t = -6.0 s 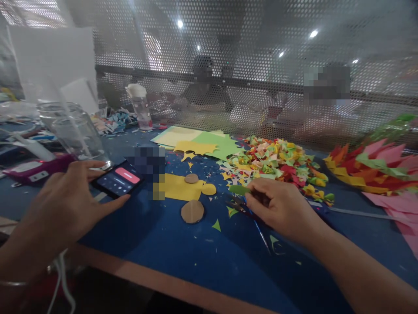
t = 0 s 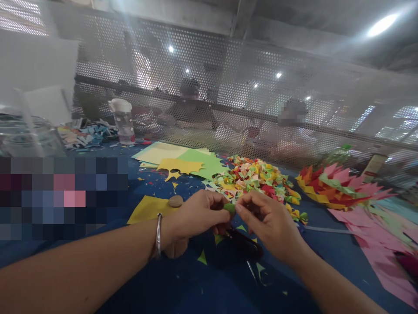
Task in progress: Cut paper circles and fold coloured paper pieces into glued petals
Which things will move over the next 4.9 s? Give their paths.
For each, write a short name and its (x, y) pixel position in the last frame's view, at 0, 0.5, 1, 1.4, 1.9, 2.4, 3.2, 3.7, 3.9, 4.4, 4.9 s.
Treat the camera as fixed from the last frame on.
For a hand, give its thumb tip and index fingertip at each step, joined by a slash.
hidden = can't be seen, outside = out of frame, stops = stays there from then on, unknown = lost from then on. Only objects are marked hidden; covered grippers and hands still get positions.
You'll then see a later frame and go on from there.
small green paper circle: (230, 208) (233, 208) (232, 207) (235, 207) (228, 221) (224, 252) stops
small yellow paper circle: hidden hidden hidden hidden (194, 215) (195, 214) (226, 206) stops
left hand: (234, 219)/(232, 221) (247, 220)/(234, 226) (239, 214)/(225, 225) (241, 212)/(228, 225) (204, 205)/(203, 202) (195, 212)/(198, 208) (230, 209)/(226, 204) (236, 217)/(229, 207) (234, 214)/(229, 208) (233, 213)/(231, 211) (233, 215)/(231, 214)
right hand: (237, 206)/(239, 214) (240, 204)/(241, 212) (239, 206)/(241, 214) (239, 205)/(241, 214) (236, 215)/(243, 225) (236, 245)/(237, 251) (237, 214)/(233, 218) (239, 209)/(241, 215) (238, 208)/(240, 213) stops

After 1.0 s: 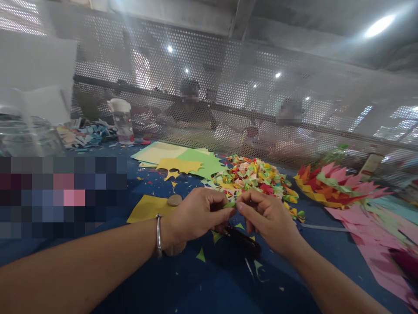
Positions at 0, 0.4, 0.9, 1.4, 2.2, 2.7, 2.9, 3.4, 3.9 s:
small green paper circle: (231, 205) (233, 206) (226, 219) (222, 250) stops
small yellow paper circle: hidden hidden (193, 214) (194, 212) (225, 204) stops
left hand: (237, 212)/(224, 223) (239, 210)/(226, 223) (202, 204)/(201, 201) (193, 211)/(197, 207) (229, 208)/(224, 203) (234, 215)/(227, 205) (233, 213)/(228, 207) (232, 211)/(229, 209) (231, 214)/(229, 213)
right hand: (237, 204)/(239, 213) (237, 204)/(239, 212) (234, 214)/(240, 223) (235, 243)/(235, 248) (235, 212)/(231, 216) (237, 207)/(239, 213) (237, 206)/(238, 212) stops

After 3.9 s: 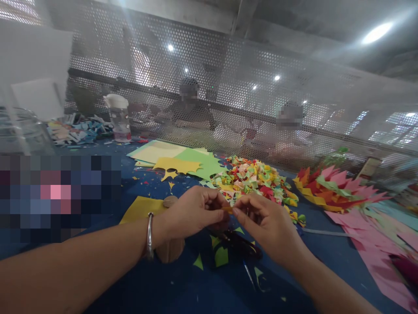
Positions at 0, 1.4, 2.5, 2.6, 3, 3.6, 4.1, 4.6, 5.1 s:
left hand: (232, 218)/(230, 217) (226, 218)/(224, 218) (227, 217)/(234, 208) (224, 219)/(232, 214) (228, 202)/(222, 202) (232, 208)/(226, 202) (236, 215)/(232, 202) (233, 213)/(231, 201) (232, 216)/(231, 203)
right hand: (236, 212)/(237, 215) (237, 216)/(240, 223) (238, 223)/(241, 229) (238, 224)/(240, 229) (237, 215)/(233, 214) (233, 214)/(231, 218) (234, 211)/(235, 213) (233, 211)/(235, 211) (233, 212)/(234, 215)

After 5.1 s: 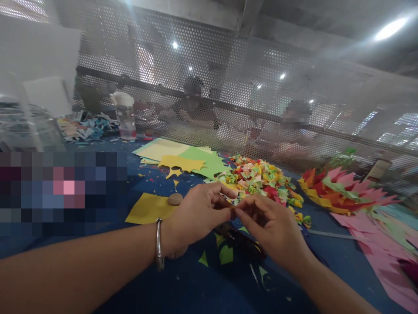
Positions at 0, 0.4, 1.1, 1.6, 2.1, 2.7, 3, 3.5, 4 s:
small green paper circle: (226, 255) (226, 255) (228, 254) (231, 211) (238, 206) (235, 202) (234, 202) (236, 198) (232, 198)
small yellow paper circle: (233, 205) (233, 209) (244, 203) (240, 207) (240, 202) (236, 207) (235, 207) (233, 209) (230, 207)
left hand: (238, 215)/(236, 201) (241, 220)/(235, 222) (229, 263)/(226, 248) (220, 217)/(227, 218) (238, 205)/(232, 207) (234, 207)/(228, 195) (232, 205)/(226, 196) (232, 199)/(225, 195) (226, 198)/(223, 196)
right hand: (238, 211)/(239, 213) (240, 211)/(242, 216) (248, 204)/(252, 210) (245, 208)/(248, 213) (245, 211)/(246, 216) (243, 211)/(241, 213) (242, 209)/(241, 211) (241, 208)/(240, 210) (239, 206)/(239, 212)

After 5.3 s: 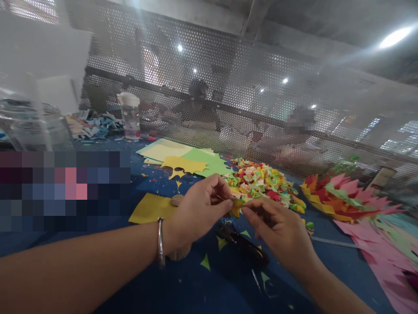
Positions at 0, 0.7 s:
left hand: (234, 205)/(229, 199) (236, 214)/(230, 197)
right hand: (244, 210)/(243, 215) (242, 214)/(244, 224)

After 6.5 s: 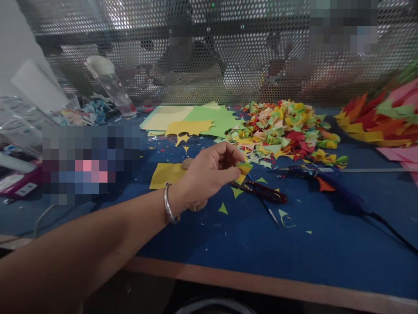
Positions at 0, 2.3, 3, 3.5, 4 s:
small green paper circle: (246, 167) (238, 150) (245, 155) stops
small yellow paper circle: (241, 175) (236, 158) (243, 161) stops
left hand: (243, 173)/(242, 163) (238, 153)/(231, 142) (242, 163)/(238, 150) (244, 163)/(238, 152) (246, 163)/(238, 153)

